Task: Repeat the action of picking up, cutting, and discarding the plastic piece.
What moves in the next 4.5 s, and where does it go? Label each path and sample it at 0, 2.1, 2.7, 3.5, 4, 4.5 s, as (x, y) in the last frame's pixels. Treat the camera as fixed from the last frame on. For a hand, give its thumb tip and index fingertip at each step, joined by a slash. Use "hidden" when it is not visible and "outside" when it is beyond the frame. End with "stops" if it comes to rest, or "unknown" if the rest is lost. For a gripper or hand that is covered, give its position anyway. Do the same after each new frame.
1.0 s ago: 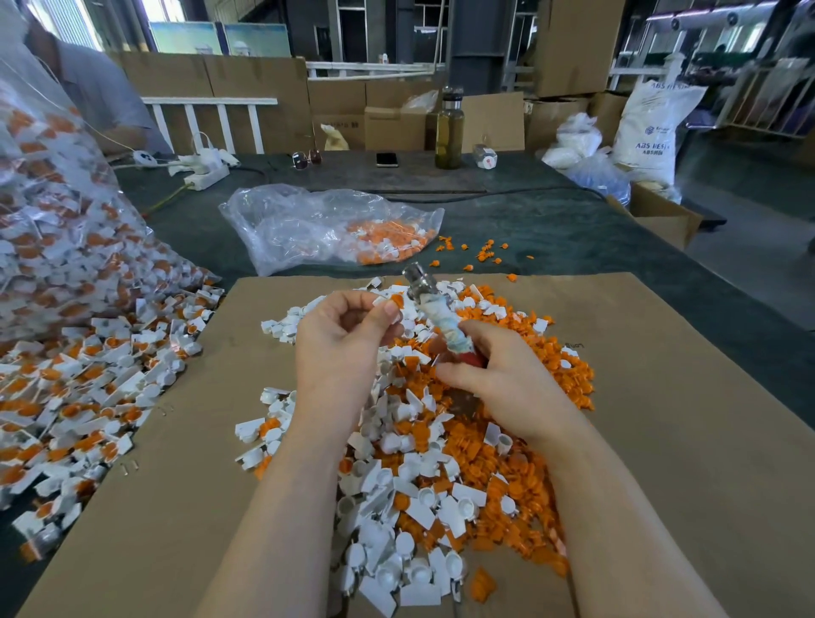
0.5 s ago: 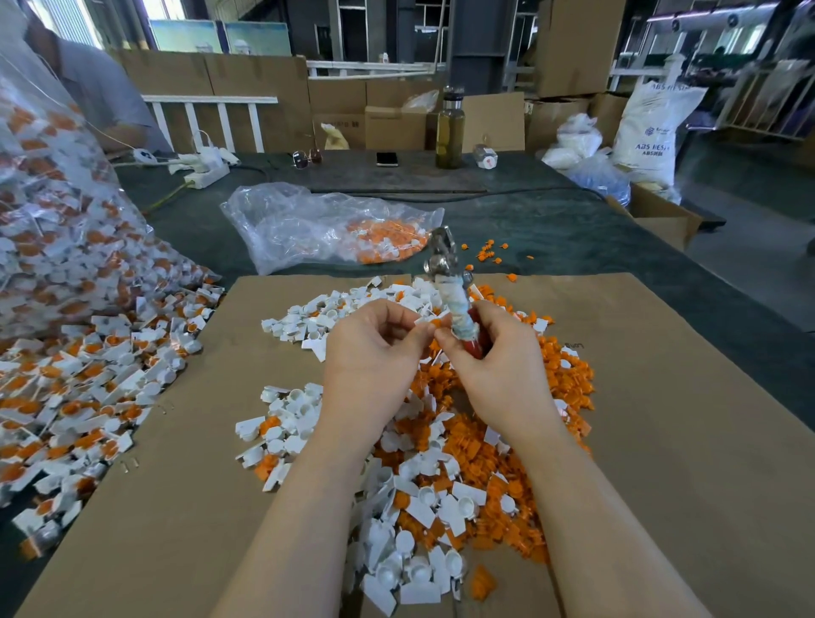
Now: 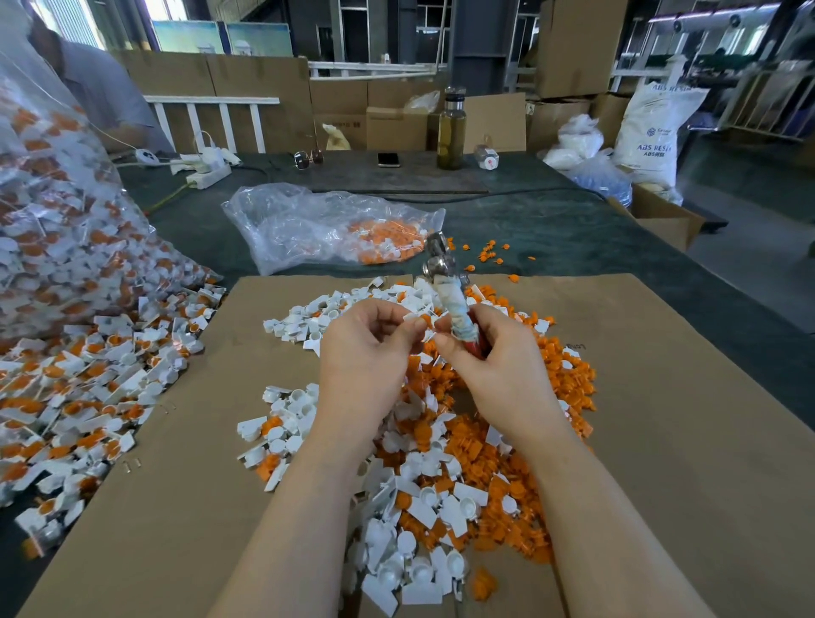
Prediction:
metal pliers with taped red handles: (451, 296) (460, 333) (423, 359) (417, 356) (420, 361) (446, 319)
white plastic piece with orange cap: (415, 319) hidden (214, 357) stops
small white plastic piece: hidden hidden hidden (364, 329) (336, 320) (363, 316)
left hand: (418, 318)/(414, 321) (189, 331)/(187, 323) (318, 361)/(329, 339) (355, 305)/(352, 306) (323, 306)/(329, 312) (371, 313)/(367, 304)
right hand: (434, 331)/(438, 322) (465, 354)/(484, 365) (440, 379)/(443, 370) (438, 381)/(445, 371) (439, 384)/(440, 373) (450, 349)/(455, 340)

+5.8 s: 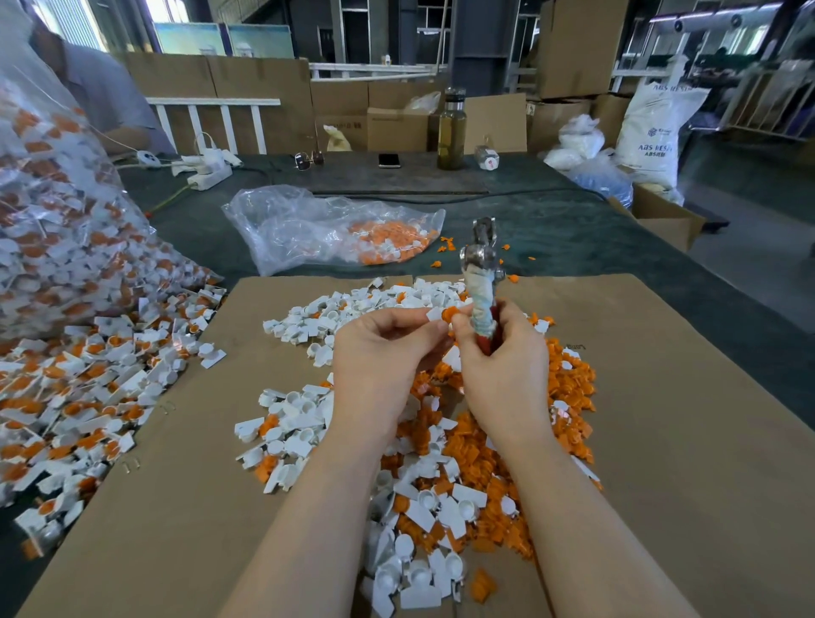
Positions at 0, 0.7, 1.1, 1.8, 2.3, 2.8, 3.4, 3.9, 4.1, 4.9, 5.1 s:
metal pliers with taped red handles: (480, 287) (597, 275) (630, 310) (425, 347) (432, 339) (473, 287) (473, 286) (460, 291) (456, 292) (439, 328) (438, 329)
small white plastic piece: (434, 315) (418, 312) (404, 311) (360, 302) (368, 306) (414, 320) (427, 313) (429, 317) (427, 317) (380, 300) (382, 299)
small orange plastic cap: (451, 313) (538, 293) (570, 312) (623, 343) stops
small orange plastic cap: hidden hidden hidden hidden hidden (438, 323) (444, 313) (445, 316) (441, 316) (396, 298) (399, 299)
left hand: (442, 326)/(435, 318) (424, 322)/(416, 313) (409, 320)/(400, 312) (368, 308)/(357, 303) (377, 312)/(366, 309) (423, 326)/(416, 324) (440, 320)/(428, 314) (441, 320)/(437, 314) (441, 319)/(434, 317) (392, 302)/(386, 300) (395, 305)/(389, 301)
right hand: (455, 311)/(463, 308) (543, 297)/(538, 301) (613, 349)/(634, 357) (442, 363)/(443, 359) (439, 360)/(447, 361) (441, 321)/(446, 317) (445, 313)/(453, 309) (443, 320)/(449, 312) (443, 324)/(447, 321) (433, 379)/(427, 356) (434, 378)/(427, 362)

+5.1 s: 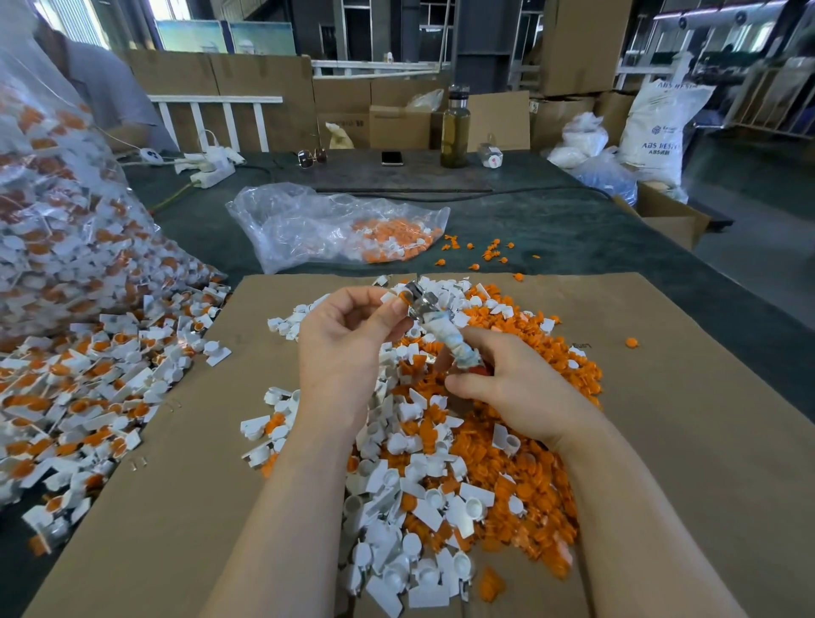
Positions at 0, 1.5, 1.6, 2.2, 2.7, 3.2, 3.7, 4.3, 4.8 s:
metal pliers with taped red handles: (444, 327) (451, 350) (448, 353) (444, 351) (441, 348) (458, 311) (487, 283) (474, 287) (482, 284)
small white plastic piece: (390, 297) hidden hidden (203, 362) stops
small white plastic piece: hidden hidden hidden hidden hidden hidden (424, 325) (434, 314) (441, 314)
right hand: (440, 377)/(433, 361) (463, 374)/(472, 370) (461, 376)/(470, 369) (463, 376)/(473, 364) (455, 368)/(472, 366) (457, 340)/(471, 337) (458, 310)/(458, 313) (451, 314)/(461, 306) (454, 309)/(460, 306)

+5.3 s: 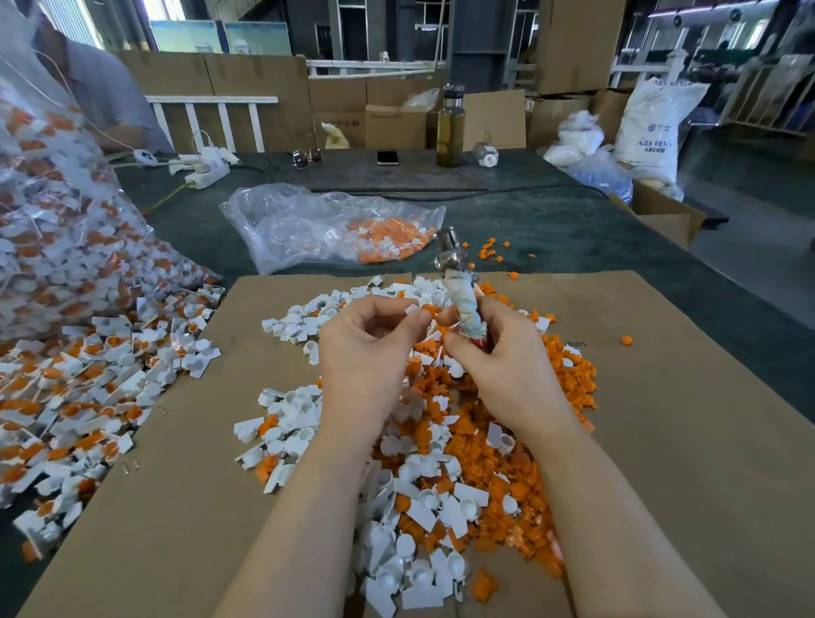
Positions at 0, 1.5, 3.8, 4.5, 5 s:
metal pliers with taped red handles: (460, 291) (449, 296) (437, 348) (429, 353) (457, 309)
small white plastic piece: (413, 310) (421, 324) hidden (219, 360) (219, 360)
small orange plastic cap: (428, 311) (435, 325) hidden (219, 352) (219, 352)
left hand: (424, 310)/(418, 306) (428, 325)/(425, 323) (256, 311)/(248, 301) (322, 371)/(327, 378) (370, 319)/(359, 312)
right hand: (443, 330)/(439, 317) (433, 328)/(442, 319) (452, 372)/(458, 371) (447, 375)/(451, 361) (450, 340)/(462, 331)

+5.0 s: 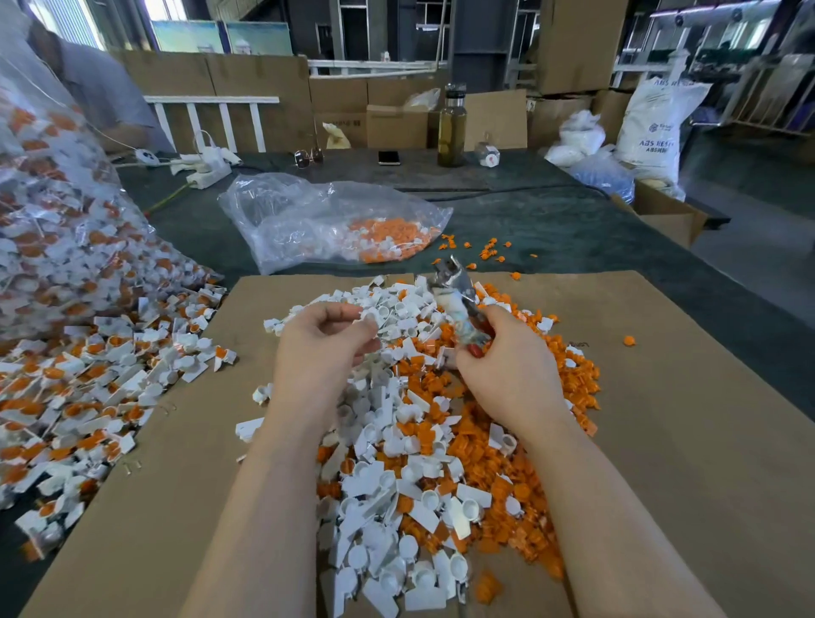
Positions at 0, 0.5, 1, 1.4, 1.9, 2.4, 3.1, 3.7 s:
metal pliers with taped red handles: (460, 310) (479, 290) (482, 284) (468, 287) (477, 285) (479, 285) (457, 291) (451, 324)
small white plastic piece: (368, 316) (412, 320) (433, 326) (430, 316) (428, 314) (433, 312) (425, 310) (392, 300)
small orange plastic cap: hidden (453, 327) (456, 316) (447, 316) (443, 311) (449, 310) (439, 310) (406, 299)
left hand: (372, 319)/(361, 312) (428, 326)/(418, 316) (437, 332)/(427, 333) (436, 323)/(427, 328) (438, 324)/(430, 323) (442, 323)/(432, 321) (434, 316)/(425, 319) (400, 304)/(398, 306)
right hand: (452, 340)/(464, 331) (463, 327)/(447, 307) (459, 318)/(454, 309) (444, 316)/(449, 310) (447, 310)/(457, 306) (449, 310)/(462, 304) (440, 324)/(447, 309) (442, 371)/(439, 349)

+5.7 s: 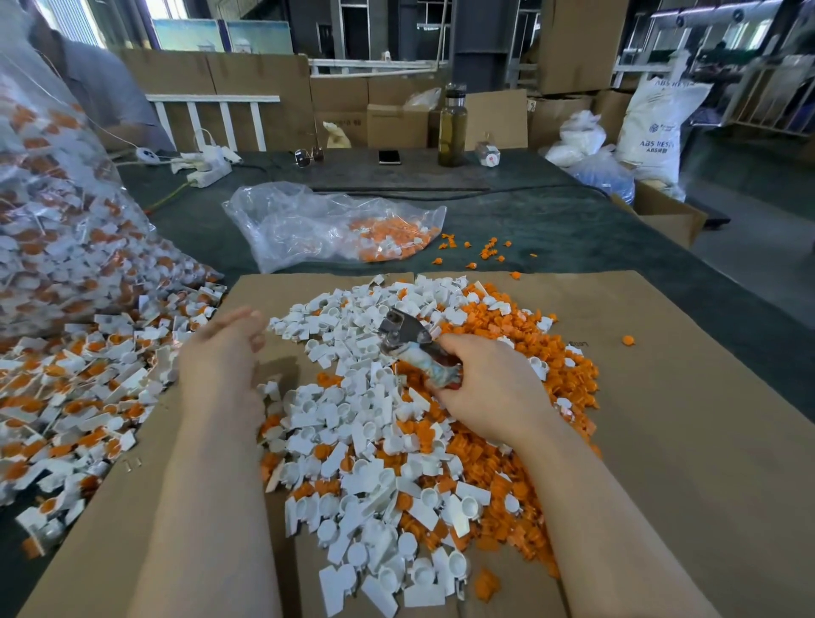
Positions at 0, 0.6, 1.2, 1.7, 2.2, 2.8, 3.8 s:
metal pliers with taped red handles: (423, 353) (426, 354) (431, 358) (460, 309) (472, 295) (484, 286) (477, 289)
small white plastic piece: hidden hidden (315, 335) (383, 303) (419, 318) (427, 313) (435, 310)
small orange plastic cap: hidden hidden hidden (446, 330) (443, 331) (450, 326) (450, 308)
left hand: (261, 313)/(255, 304) (317, 354)/(321, 345) (318, 330)/(310, 319) (392, 311)/(386, 295) (432, 323)/(419, 313) (428, 320)/(425, 307) (449, 318)/(437, 316)
right hand: (426, 378)/(429, 362) (427, 376)/(431, 339) (425, 380)/(445, 367) (435, 334)/(448, 339) (445, 325)/(446, 325) (453, 313)/(452, 314) (448, 306)/(465, 309)

